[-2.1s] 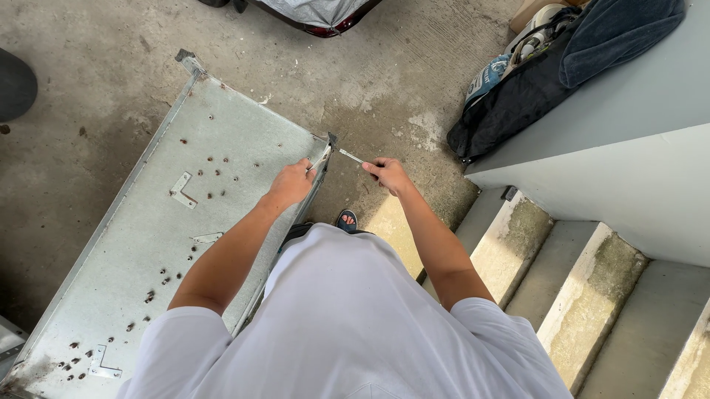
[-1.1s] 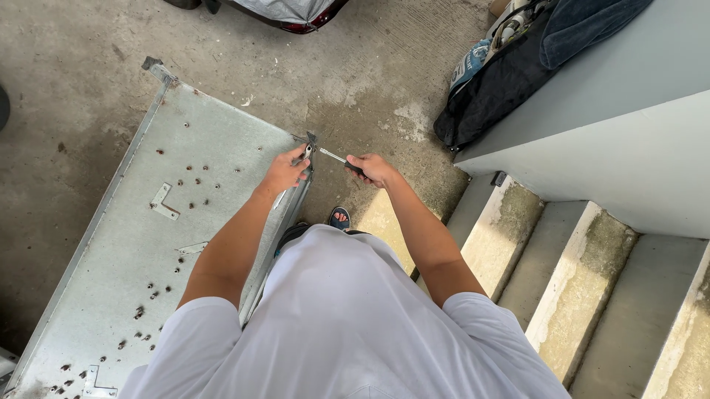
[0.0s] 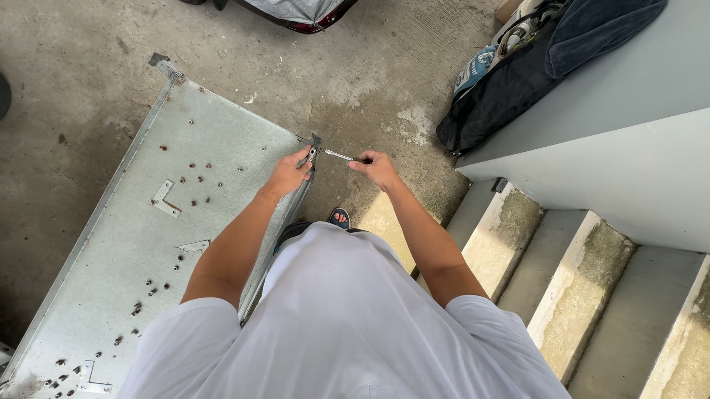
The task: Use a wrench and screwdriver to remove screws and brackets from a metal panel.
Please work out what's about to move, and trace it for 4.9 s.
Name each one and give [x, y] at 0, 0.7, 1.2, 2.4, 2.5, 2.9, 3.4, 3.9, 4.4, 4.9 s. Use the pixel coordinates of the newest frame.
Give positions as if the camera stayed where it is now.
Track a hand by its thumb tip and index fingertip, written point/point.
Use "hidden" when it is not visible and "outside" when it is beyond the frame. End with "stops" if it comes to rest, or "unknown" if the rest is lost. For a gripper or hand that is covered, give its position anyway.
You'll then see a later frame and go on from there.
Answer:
silver adjustable wrench: [306, 161] [306, 162] [307, 161] [306, 159] [305, 160] [306, 159] [309, 159] [310, 157] [310, 156] [296, 172]

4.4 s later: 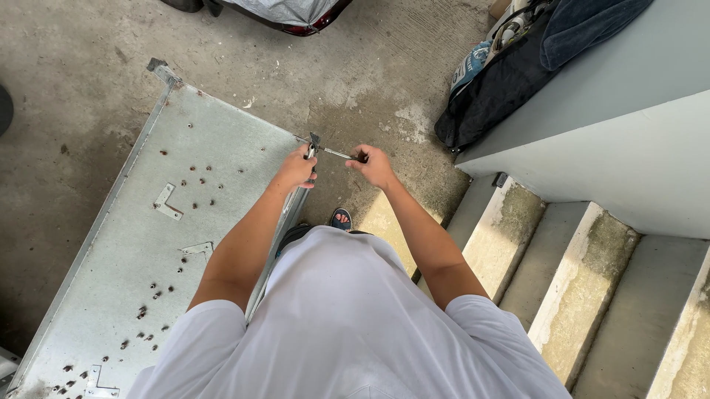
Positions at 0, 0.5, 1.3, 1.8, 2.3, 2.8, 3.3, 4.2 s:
silver adjustable wrench: [308, 156] [295, 173] [294, 176] [293, 157] [303, 156] [303, 158] [304, 157] [294, 175]
black-handled screwdriver: [346, 155] [348, 157] [339, 148] [333, 144] [332, 147] [333, 149] stops
right hand: [345, 164]/[352, 157] [346, 166]/[350, 159] [321, 148]/[331, 153] [316, 154]/[326, 151] [316, 152]/[323, 152] [317, 155]/[325, 151] [319, 151]/[320, 151] [319, 152]/[320, 157]

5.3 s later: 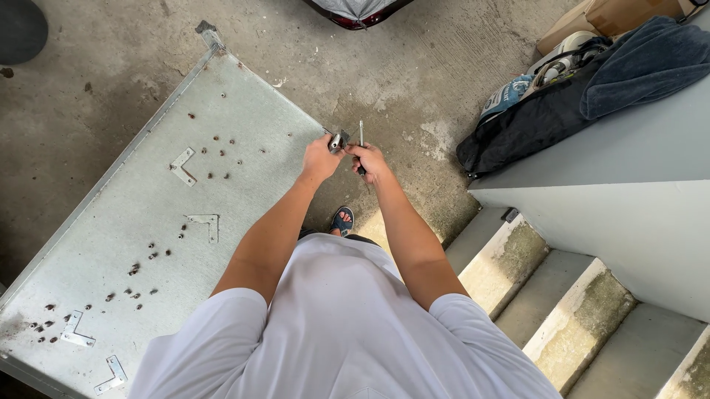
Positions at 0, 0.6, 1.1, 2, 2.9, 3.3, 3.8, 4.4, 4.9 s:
silver adjustable wrench: [334, 144] [336, 143] [276, 160] [281, 118] [292, 107] [304, 113] [304, 107] [313, 109] [336, 107]
black-handled screwdriver: [362, 147] [368, 143] [330, 172] [346, 155] [351, 133] [345, 112] [335, 111] [381, 104] [388, 111]
left hand: [343, 152]/[335, 146] [344, 150]/[337, 144] [282, 170]/[274, 153] [299, 122]/[299, 119] [308, 123]/[302, 119] [299, 116]/[304, 107] [313, 114]/[290, 77] [289, 87]/[311, 106] [309, 84]/[333, 103]
right hand: [348, 147]/[349, 143] [353, 148]/[357, 139] [321, 183]/[326, 175] [344, 160]/[348, 152] [355, 139]/[352, 131] [331, 123]/[332, 121] [327, 129]/[325, 126] [391, 108]/[377, 103] [396, 113]/[385, 109]

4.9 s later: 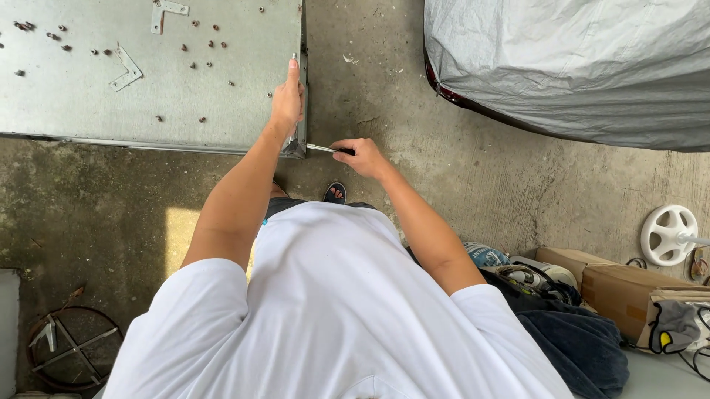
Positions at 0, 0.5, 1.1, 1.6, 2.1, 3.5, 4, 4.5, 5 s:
left hand: [290, 61]/[296, 95] [295, 60]/[303, 92] [306, 49]/[308, 79] [294, 44]/[304, 73] [297, 50]/[315, 66] [285, 55]/[296, 65] [282, 53]/[293, 64] [280, 54]/[292, 63] [273, 55]/[285, 65]
right hand: [334, 156]/[334, 146] [334, 158]/[332, 144] [334, 153]/[337, 161] [330, 155]/[335, 150] [339, 150]/[335, 148] [333, 135]/[333, 144] stops

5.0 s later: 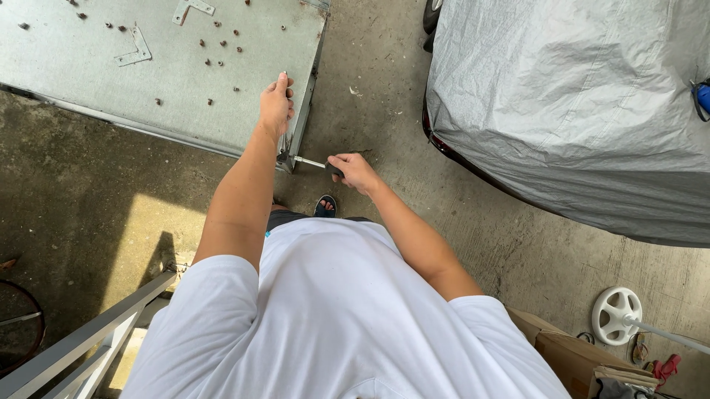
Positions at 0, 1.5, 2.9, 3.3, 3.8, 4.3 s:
silver adjustable wrench: [284, 120] [282, 122] [279, 123] [283, 128] [280, 136] [272, 134]
black-handled screwdriver: [322, 165] [325, 163] [331, 163] [337, 161] [310, 143] [312, 144]
left hand: [285, 74]/[295, 84] [279, 75]/[290, 83] [271, 77]/[285, 81] [295, 145]/[287, 148] [286, 162]/[293, 157] [293, 154]/[289, 156]
right hand: [328, 155]/[326, 166] [325, 165]/[330, 167] [332, 171]/[335, 162] [342, 166]/[339, 162] [299, 162]/[299, 161] [302, 158]/[303, 153]

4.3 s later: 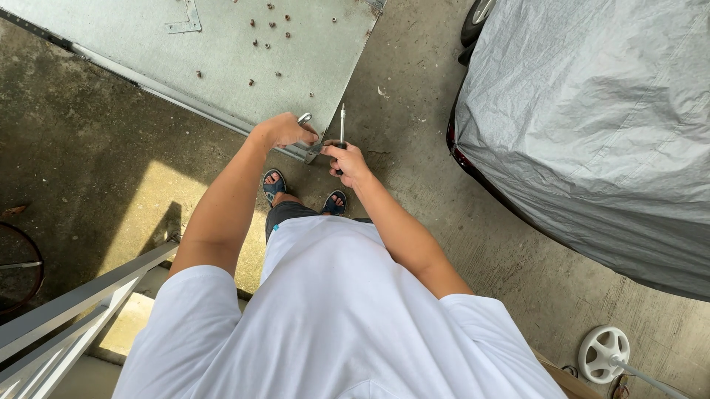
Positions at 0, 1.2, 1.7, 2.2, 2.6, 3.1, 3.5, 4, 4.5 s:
silver adjustable wrench: [303, 120] [250, 66] outside [18, 12] [13, 17] stops
black-handled screwdriver: [342, 135] [336, 106] [212, 68] [130, 61] stops
L-shaped metal bracket: [316, 144] [280, 96] [280, 96] [280, 96] [285, 86] [296, 94] [291, 94] [153, 23] [82, 2]
L-shaped metal bracket: [190, 21] [190, 21] [190, 21] [190, 21] [190, 21] [197, 45] [181, 47] [125, 7] outside
L-shaped metal bracket: outside outside outside outside outside outside outside [248, 26] [252, 40]
left hand: [316, 143]/[312, 145] [270, 84]/[264, 79] [115, 35]/[115, 52] [156, 82]/[141, 73] [169, 69]/[161, 56] [217, 78]/[207, 59] [208, 79]/[216, 64] [157, 32]/[187, 24] outside
right hand: [324, 148]/[326, 144] [322, 125]/[326, 122] [239, 89]/[237, 80] [171, 86]/[176, 73] [286, 105]/[297, 95] [299, 104]/[307, 96] [297, 94]/[302, 85] [247, 33]/[252, 21] [253, 40]/[269, 33]

